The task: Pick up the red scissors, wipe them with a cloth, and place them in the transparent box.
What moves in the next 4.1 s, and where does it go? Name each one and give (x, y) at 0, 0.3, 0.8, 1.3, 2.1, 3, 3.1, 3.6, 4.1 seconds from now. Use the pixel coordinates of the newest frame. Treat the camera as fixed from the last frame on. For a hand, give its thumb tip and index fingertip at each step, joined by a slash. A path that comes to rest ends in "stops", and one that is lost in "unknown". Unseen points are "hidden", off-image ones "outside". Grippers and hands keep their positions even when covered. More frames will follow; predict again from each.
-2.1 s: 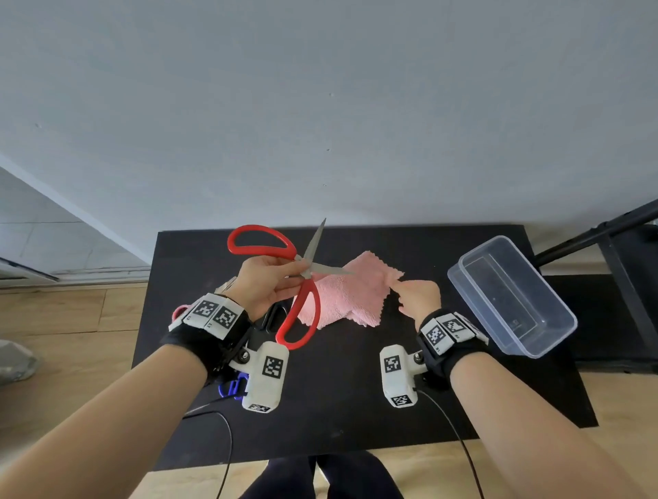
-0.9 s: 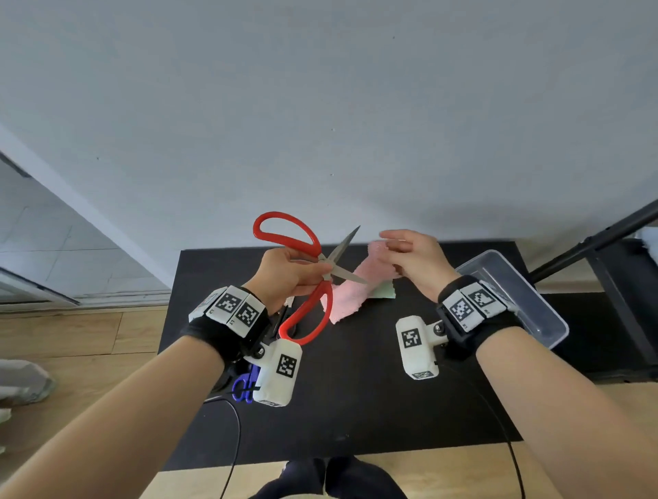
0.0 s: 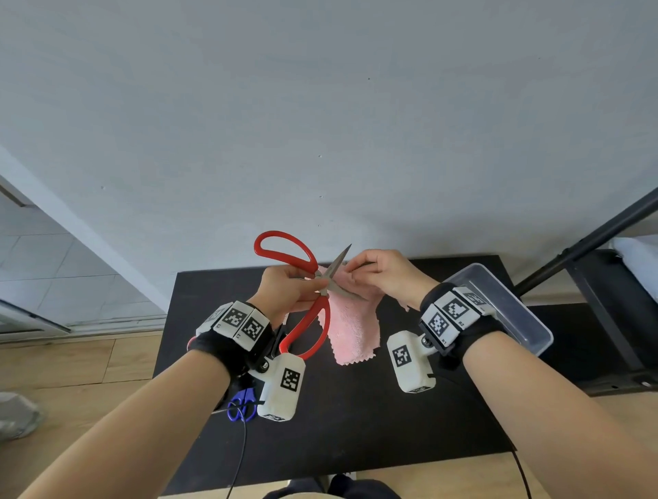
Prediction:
red-handled scissors: (321, 278) (320, 278) (322, 281) (321, 282) (321, 275) (321, 285) (322, 287) (322, 283) (323, 292)
pink and green cloth: (352, 319) (352, 322) (349, 326) (351, 328) (344, 301) (345, 329) (346, 332) (352, 328) (349, 342)
left hand: (328, 282)/(320, 275) (327, 280)/(319, 273) (328, 283)/(322, 277) (325, 285)/(320, 280) (328, 278)/(320, 273) (326, 287)/(322, 283) (326, 289)/(323, 285) (325, 285)/(322, 280) (325, 295)/(326, 291)
right hand: (350, 276)/(345, 273) (335, 284)/(334, 278) (333, 290)/(334, 289) (352, 298)/(348, 294) (345, 276)/(341, 277) (346, 301)/(343, 302) (350, 304)/(348, 306) (357, 297)/(354, 299) (362, 302)/(356, 305)

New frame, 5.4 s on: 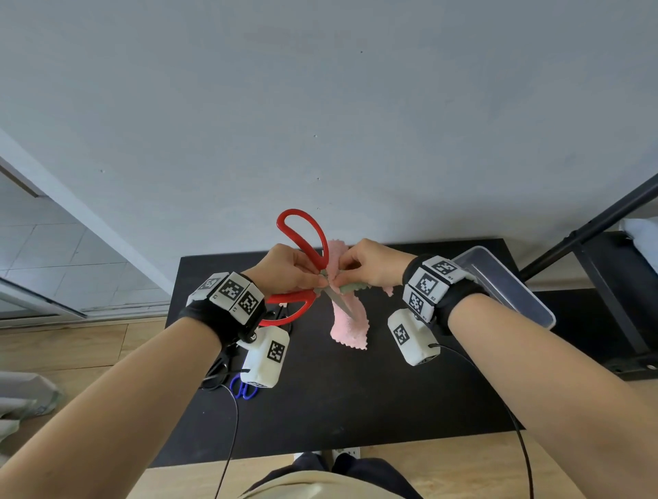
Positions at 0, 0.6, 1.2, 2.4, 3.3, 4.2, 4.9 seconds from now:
red-handled scissors: (321, 279) (302, 280) (293, 252) (313, 241) (344, 236) (380, 232) (405, 232)
pink and green cloth: (352, 312) (360, 306) (366, 317) (359, 327) (361, 328) (367, 324) (389, 319)
left hand: (325, 282)/(321, 280) (306, 279)/(303, 277) (302, 250)/(294, 247) (258, 209)/(262, 217) (299, 263)/(308, 261) (351, 274)/(349, 265) (387, 284)/(387, 270)
right hand: (333, 282)/(340, 284) (366, 275)/(372, 281) (361, 275)/(363, 288) (332, 271)/(328, 274) (356, 260)/(351, 259) (388, 252)/(398, 235) (386, 260)/(410, 230)

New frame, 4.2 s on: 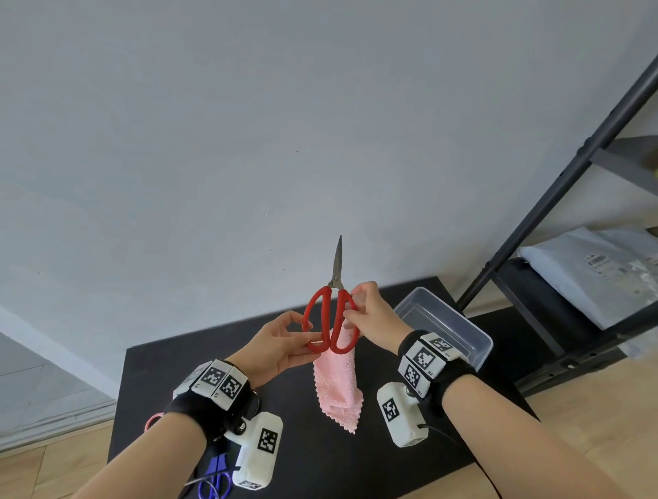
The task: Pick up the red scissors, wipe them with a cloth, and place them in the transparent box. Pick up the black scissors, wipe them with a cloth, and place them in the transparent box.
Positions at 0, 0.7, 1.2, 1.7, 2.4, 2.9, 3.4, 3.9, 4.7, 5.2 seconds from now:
red-handled scissors: (335, 291) (356, 288) (374, 288) (437, 313) (444, 327) (436, 329) stops
pink and green cloth: (337, 381) (357, 371) (357, 365) (367, 341) (360, 349) stops
left hand: (316, 336)/(312, 327) (350, 339)/(348, 325) (349, 337)/(350, 327) (385, 353)/(390, 350) (417, 365)/(424, 364) (419, 357)/(424, 356) (414, 359)/(422, 355) (374, 350)/(379, 347) (222, 395)/(227, 393) (222, 407)/(227, 397)
right hand: (345, 308)/(351, 291) (345, 316)/(360, 285) (364, 318)/(371, 294) (435, 337)/(439, 310) (445, 344)/(450, 326) (439, 346)/(444, 327) (435, 343)/(443, 322) (417, 317)/(419, 318) (269, 371)/(274, 373) (256, 389)/(265, 388)

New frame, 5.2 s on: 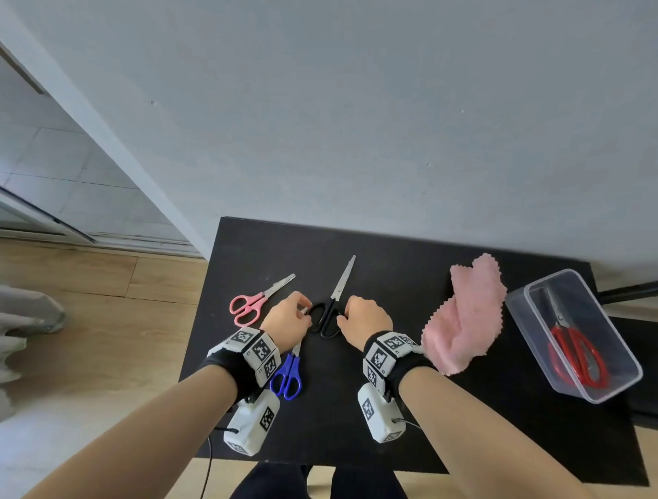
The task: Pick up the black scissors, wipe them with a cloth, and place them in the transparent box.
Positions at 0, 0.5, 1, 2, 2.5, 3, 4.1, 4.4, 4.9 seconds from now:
pink and green cloth: (470, 314) (470, 314) (470, 314) (470, 314) (470, 314) (470, 314) (458, 314) (456, 311) (476, 305)
black-handled scissors: (334, 300) (336, 298) (376, 272) (440, 258) (439, 257) (451, 276) (393, 315) (383, 315) (386, 312)
left hand: (305, 316)/(311, 307) (311, 309)/(314, 302) (364, 286)/(367, 288) (408, 247)/(410, 254) (445, 258)/(438, 255) (455, 279)/(454, 275) (396, 317)/(396, 314) (388, 317)/(386, 314) (392, 314)/(390, 310)
right hand: (342, 313)/(349, 313) (343, 313)/(345, 320) (382, 292)/(387, 292) (451, 292)/(449, 292) (447, 292)/(441, 287) (477, 304)/(468, 313) (427, 363)/(429, 351) (436, 385)/(422, 368) (441, 323)/(434, 320)

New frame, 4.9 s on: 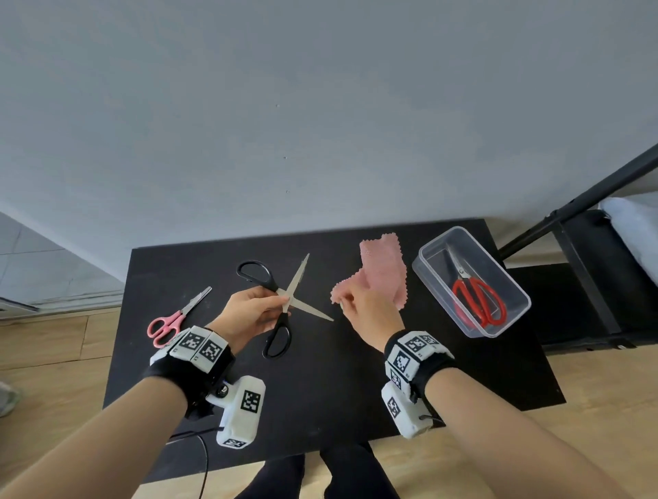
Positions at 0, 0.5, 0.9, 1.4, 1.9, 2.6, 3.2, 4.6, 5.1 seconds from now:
pink and green cloth: (378, 275) (349, 311) (354, 315) (346, 307) (360, 300) (350, 317) (348, 307) (332, 296) (328, 300)
black-handled scissors: (286, 297) (307, 270) (312, 273) (305, 269) (290, 262) (314, 267) (279, 262) (302, 256) (288, 251)
left hand: (289, 298)/(288, 295) (310, 269)/(312, 265) (316, 272)/(317, 270) (305, 273)/(306, 268) (288, 261)/(290, 261) (314, 269)/(317, 268) (279, 256)/(283, 263) (299, 254)/(302, 254) (285, 251)/(289, 248)
right hand: (342, 296)/(338, 296) (322, 269)/(318, 270) (314, 277)/(316, 278) (330, 286)/(330, 286) (360, 264)/(360, 263) (318, 279)/(316, 281) (357, 279)/(358, 279) (338, 248)/(333, 250) (330, 252)/(324, 253)

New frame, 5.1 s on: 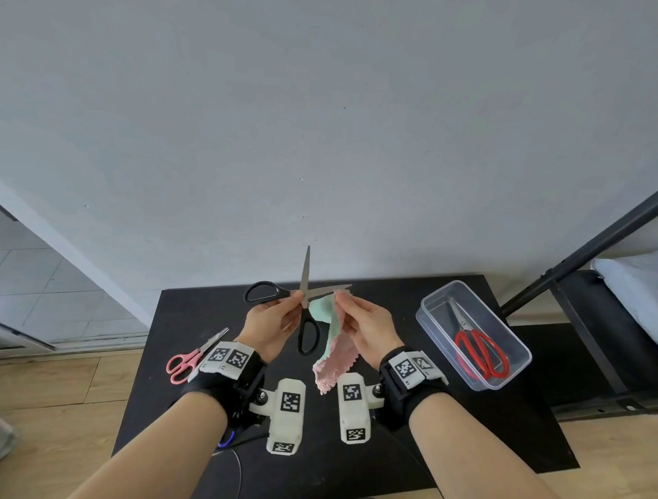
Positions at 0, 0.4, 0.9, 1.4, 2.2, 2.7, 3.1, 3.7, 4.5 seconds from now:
pink and green cloth: (335, 340) (335, 345) (347, 325) (361, 321) (339, 349) (346, 345) (350, 327) (331, 347) (361, 335)
black-handled scissors: (302, 295) (316, 295) (296, 300) (314, 318) (310, 325) (309, 323) (304, 325) (312, 323) (291, 310)
left hand: (300, 296)/(303, 293) (313, 297)/(315, 296) (294, 297)/(294, 298) (319, 314)/(312, 316) (309, 323)/(311, 322) (309, 320)/(309, 319) (305, 322)/(308, 321) (314, 320)/(312, 319) (293, 305)/(294, 304)
right hand: (338, 298)/(333, 299) (327, 292)/(320, 299) (362, 292)/(358, 292) (338, 292)/(340, 293) (325, 324)/(323, 322) (343, 318)/(340, 317) (343, 296)/(343, 291) (318, 328)/(321, 326) (369, 304)/(370, 302)

